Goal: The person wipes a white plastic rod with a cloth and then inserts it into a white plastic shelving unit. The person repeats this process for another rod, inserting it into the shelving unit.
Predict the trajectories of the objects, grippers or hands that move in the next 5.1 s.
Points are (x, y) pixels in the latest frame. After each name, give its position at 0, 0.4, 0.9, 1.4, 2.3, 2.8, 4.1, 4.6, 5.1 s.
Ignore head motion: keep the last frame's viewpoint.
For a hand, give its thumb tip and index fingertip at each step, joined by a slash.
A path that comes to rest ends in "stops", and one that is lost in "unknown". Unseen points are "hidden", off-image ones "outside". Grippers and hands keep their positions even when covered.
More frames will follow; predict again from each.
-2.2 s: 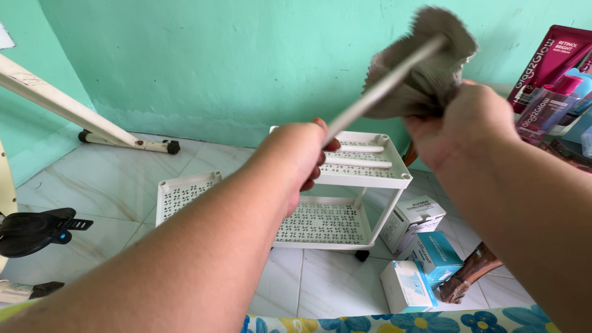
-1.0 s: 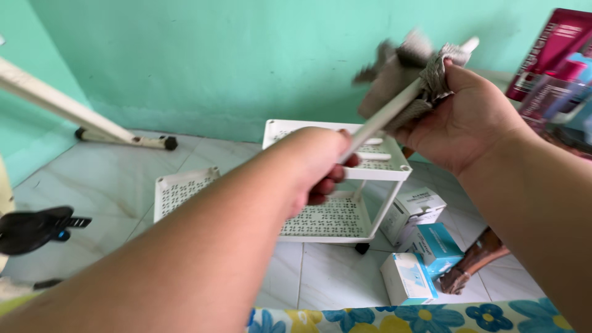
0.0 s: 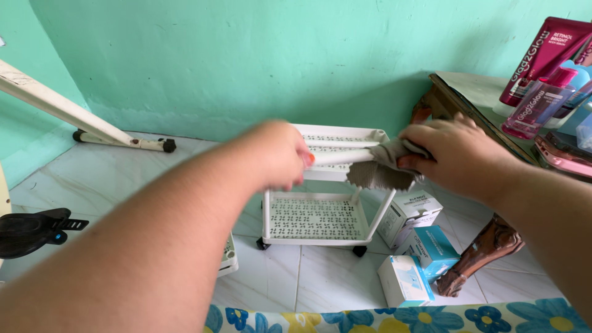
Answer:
grey cloth: (384, 166) (378, 146) (367, 123) (397, 105) (429, 101) (341, 168) (373, 164) (426, 153) (391, 131)
white plastic rod: (352, 155) (345, 137) (384, 106) (403, 124) (403, 128) (330, 124) (359, 147) (360, 137) (402, 106)
left hand: (309, 160)/(304, 172) (309, 131)/(307, 159) (338, 128)/(339, 143) (363, 142)/(343, 161) (351, 130)/(344, 157) (306, 99)/(306, 114) (328, 133)/(314, 147) (301, 119)/(290, 142) (333, 126)/(331, 146)
right hand: (395, 164)/(398, 142) (409, 145)/(401, 121) (406, 110)/(381, 121) (428, 101)/(411, 106) (437, 94)/(418, 95) (334, 145)/(352, 157) (378, 169)/(405, 156) (441, 155)/(448, 140) (445, 85)/(405, 89)

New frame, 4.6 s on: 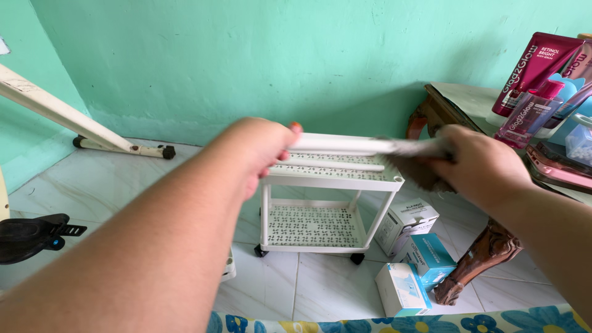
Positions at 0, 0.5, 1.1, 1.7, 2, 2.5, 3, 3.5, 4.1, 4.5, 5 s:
grey cloth: (421, 162) (386, 140) (355, 211) (372, 222) (358, 174) (468, 128) (407, 170) (411, 160) (442, 163) (353, 142) (393, 157)
white plastic rod: (356, 145) (396, 116) (364, 175) (355, 176) (344, 144) (365, 146) (365, 147) (362, 131) (292, 113) (342, 158) (350, 158)
left hand: (299, 128)/(289, 150) (330, 135)/(329, 154) (333, 119)/(343, 129) (319, 133)/(329, 141) (334, 122)/(334, 130) (353, 140)/(351, 152) (331, 138)/(323, 153) (340, 113)/(328, 117) (298, 105)/(310, 115) (358, 159)/(357, 161) (351, 165)/(345, 182)
right hand: (434, 163)/(441, 149) (437, 97)/(399, 100) (326, 160)/(342, 177) (340, 195)/(356, 199) (342, 168)/(359, 158) (369, 165)/(377, 152) (386, 167)/(394, 159) (380, 156)/(394, 147) (428, 91)/(423, 107) (371, 148)/(348, 128) (362, 164)/(351, 141)

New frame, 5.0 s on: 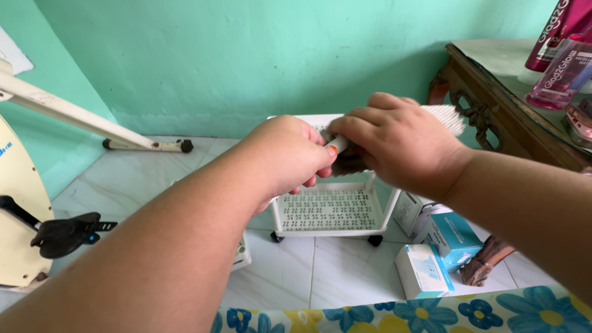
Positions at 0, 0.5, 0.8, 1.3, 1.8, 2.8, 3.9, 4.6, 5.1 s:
grey cloth: (388, 139) (382, 147) (385, 138) (366, 138) (346, 159) (403, 142) (428, 171) (437, 176) (420, 174)
white plastic rod: (339, 144) (323, 148) (336, 135) (340, 137) (331, 132) (330, 131) (326, 126) (338, 134) (336, 142)
left hand: (337, 152)/(332, 172) (328, 161)/(317, 168) (320, 162)/(316, 142) (350, 140)/(317, 105) (317, 112)/(312, 117) (275, 110)/(283, 130) (270, 107)/(274, 114) (279, 124)/(279, 130) (264, 154)/(262, 134)
right hand: (355, 149)/(340, 125) (347, 151)/(337, 141) (392, 129)/(380, 114) (371, 81)/(352, 87) (336, 153)/(351, 140) (386, 143)/(384, 127) (382, 140)/(386, 125) (406, 142)/(405, 133) (409, 135)/(404, 136)

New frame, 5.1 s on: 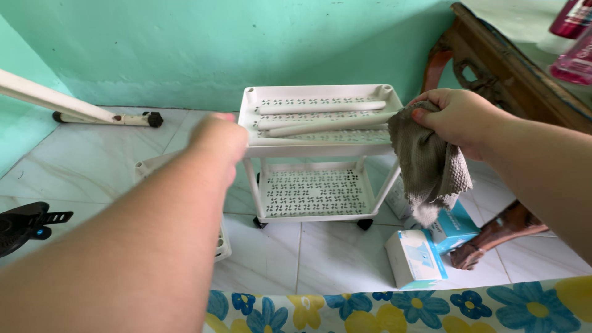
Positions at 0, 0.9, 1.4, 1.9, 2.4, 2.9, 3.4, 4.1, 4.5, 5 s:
grey cloth: (427, 162) (492, 189) (481, 133) (232, 125) (149, 201) (115, 209) stops
white plastic rod: (331, 124) (334, 122) (294, 133) stops
white plastic rod: (296, 122) (296, 122) (296, 122) (301, 125) (305, 127) (309, 129) (326, 67) (297, 85) (296, 76) (313, 48)
white plastic wheeled shelving unit: (319, 155) (319, 155) (319, 155) (319, 155) (319, 155) (322, 156) (330, 164) (318, 165) stops
left hand: (240, 135)/(237, 109) (308, 167)/(303, 133) (367, 138)/(343, 116) (237, 81)/(253, 89) (160, 168)/(146, 176) (248, 139)/(232, 127) (262, 163)/(258, 151) (263, 165)/(256, 150) (252, 137)/(250, 129) (239, 141)/(221, 127)
right hand: (412, 113)/(405, 113) (445, 146)/(385, 138) (439, 56)/(434, 52) (266, 94)/(265, 88) (281, 118)/(278, 121) (335, 139)/(335, 140) (325, 57)/(319, 52) (285, 90)/(283, 88) (296, 75)/(305, 68) (301, 64)/(307, 71)

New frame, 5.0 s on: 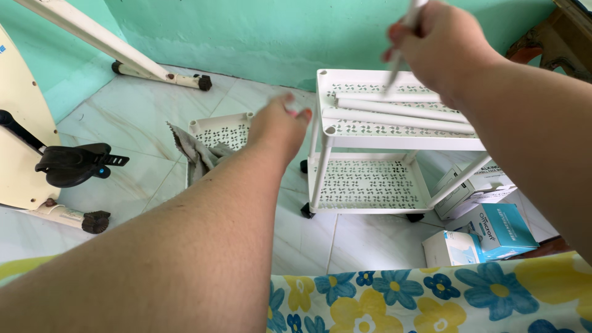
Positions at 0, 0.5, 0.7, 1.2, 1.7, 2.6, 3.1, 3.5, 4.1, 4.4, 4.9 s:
white plastic rod: (409, 23) (349, 60) (343, 56) (348, 46) (355, 32) outside (367, 7) (366, 7) (362, 15) (327, 18) (303, 2)
white plastic rod: (398, 120) (398, 120) (398, 120) (398, 120) (398, 120) (398, 120) (398, 120) (398, 120) (398, 120) (398, 120) (368, 118)
white plastic wheeled shelving unit: (388, 148) (383, 148) (381, 148) (387, 143) (390, 144) (393, 143) (392, 144) (391, 143) (392, 144) (377, 148) (371, 151)
left hand: (309, 114)/(290, 97) (328, 144)/(323, 114) (328, 145)/(324, 117) (328, 135)/(322, 114) (340, 115)/(334, 113) (341, 117)/(334, 114) (346, 113)/(327, 98) (342, 119)/(331, 111) (351, 113)/(332, 108) (319, 102)/(298, 104) (359, 146)/(354, 150)
right hand: (393, 39)/(394, 49) (335, 95)/(338, 95) (330, 105)/(331, 103) (333, 79)/(339, 73) (335, 91)/(341, 70) (334, 77)/(336, 70) (327, 79)/(332, 67) (328, 79)/(326, 70) (364, 97)/(358, 90) (445, 163)/(439, 154) (382, 168)/(397, 163)

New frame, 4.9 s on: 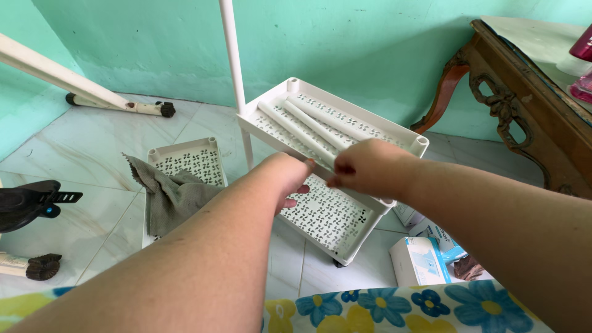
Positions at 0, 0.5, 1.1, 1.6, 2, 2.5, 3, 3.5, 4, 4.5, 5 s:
white plastic rod: (303, 139) (320, 118) (424, 84) (357, 84) (356, 63) (353, 63) (353, 60) (355, 61) (351, 66) (352, 58) (353, 60)
white plastic wheeled shelving unit: (324, 166) (317, 167) (304, 155) (298, 154) (295, 152) (304, 155) stops
left hand: (314, 162)/(311, 166) (340, 173)/(348, 184) (302, 153)/(306, 158) (302, 169)/(287, 145) (332, 145)/(327, 128) (327, 147)/(328, 145) (331, 153)/(324, 146) (333, 151)/(332, 146) (340, 157)/(329, 138) (330, 138)/(329, 137) (345, 138)/(335, 121)
right hand: (336, 182)/(350, 176) (343, 160)/(350, 162) (365, 137)/(358, 133) (333, 163)/(327, 153) (329, 167)/(333, 156) (334, 111)/(328, 103) (330, 110)/(324, 105) (335, 111)/(337, 103) (335, 113)/(323, 96) (335, 103)/(333, 97) (341, 103)/(333, 85)

